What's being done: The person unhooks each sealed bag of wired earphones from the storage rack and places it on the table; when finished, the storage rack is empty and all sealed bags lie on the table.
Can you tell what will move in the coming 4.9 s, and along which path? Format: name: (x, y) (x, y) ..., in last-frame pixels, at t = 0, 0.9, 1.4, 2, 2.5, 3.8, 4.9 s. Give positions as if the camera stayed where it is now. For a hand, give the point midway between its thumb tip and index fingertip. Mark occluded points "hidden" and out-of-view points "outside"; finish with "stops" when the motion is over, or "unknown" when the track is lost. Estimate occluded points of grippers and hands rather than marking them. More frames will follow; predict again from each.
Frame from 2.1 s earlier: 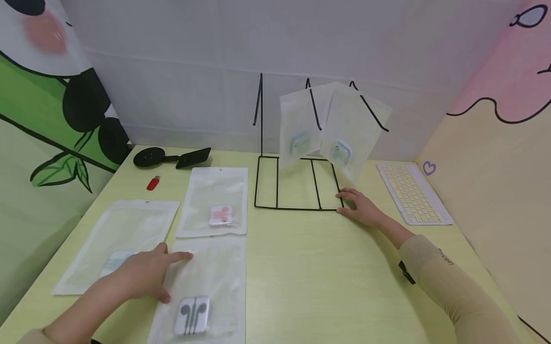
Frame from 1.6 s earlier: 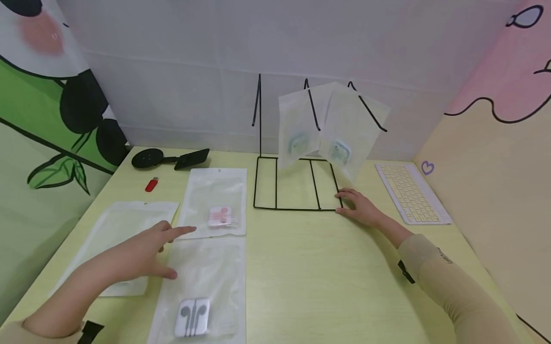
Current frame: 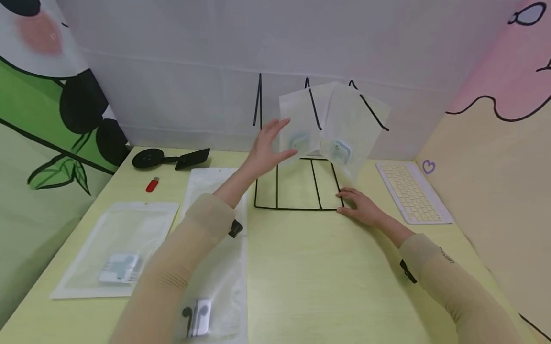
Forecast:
sealed bag of light teal earphones: (302, 126) (303, 128) (301, 131) (301, 136) (302, 142) (302, 158) (306, 174)
left hand: (286, 135) (292, 129) (291, 131) (291, 136) (291, 141) (291, 159) (293, 174)

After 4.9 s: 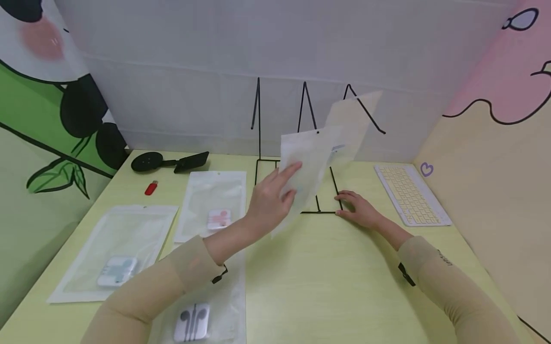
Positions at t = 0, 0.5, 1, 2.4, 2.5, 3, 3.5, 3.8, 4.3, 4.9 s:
sealed bag of light teal earphones: (303, 177) (302, 188) (296, 205) (284, 244) (282, 245) (280, 257) (282, 261) stops
left hand: (290, 177) (289, 189) (282, 204) (262, 228) (261, 228) (256, 240) (255, 245) (253, 248) (256, 220) (256, 185)

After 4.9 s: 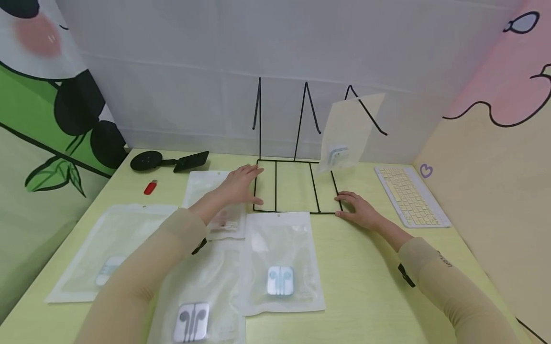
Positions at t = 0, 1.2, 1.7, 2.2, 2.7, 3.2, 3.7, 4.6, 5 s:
sealed bag of light blue earphones: (349, 132) (349, 132) (349, 132) (349, 132) (349, 132) (345, 133) (348, 134) (352, 144) (355, 149)
right hand: (327, 206) (328, 205) (340, 188) (360, 159) (363, 132) (356, 127) (356, 136) (358, 140) (362, 144)

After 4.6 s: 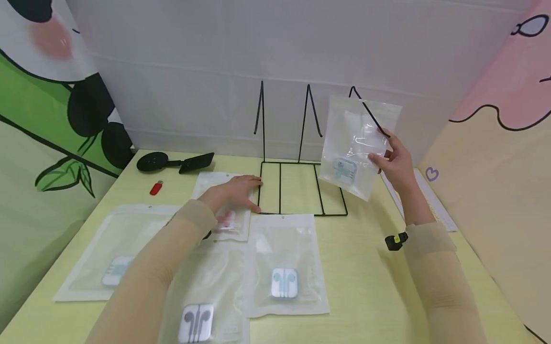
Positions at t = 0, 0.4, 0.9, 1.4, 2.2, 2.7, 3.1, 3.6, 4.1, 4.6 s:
sealed bag of light blue earphones: (358, 146) (362, 152) (365, 160) (372, 170) (380, 188) (386, 202) (376, 224) (365, 245) (363, 257) (360, 265)
right hand: (364, 143) (369, 147) (374, 155) (379, 164) (389, 183) (396, 197) (391, 209) (375, 223) (369, 235) (365, 247)

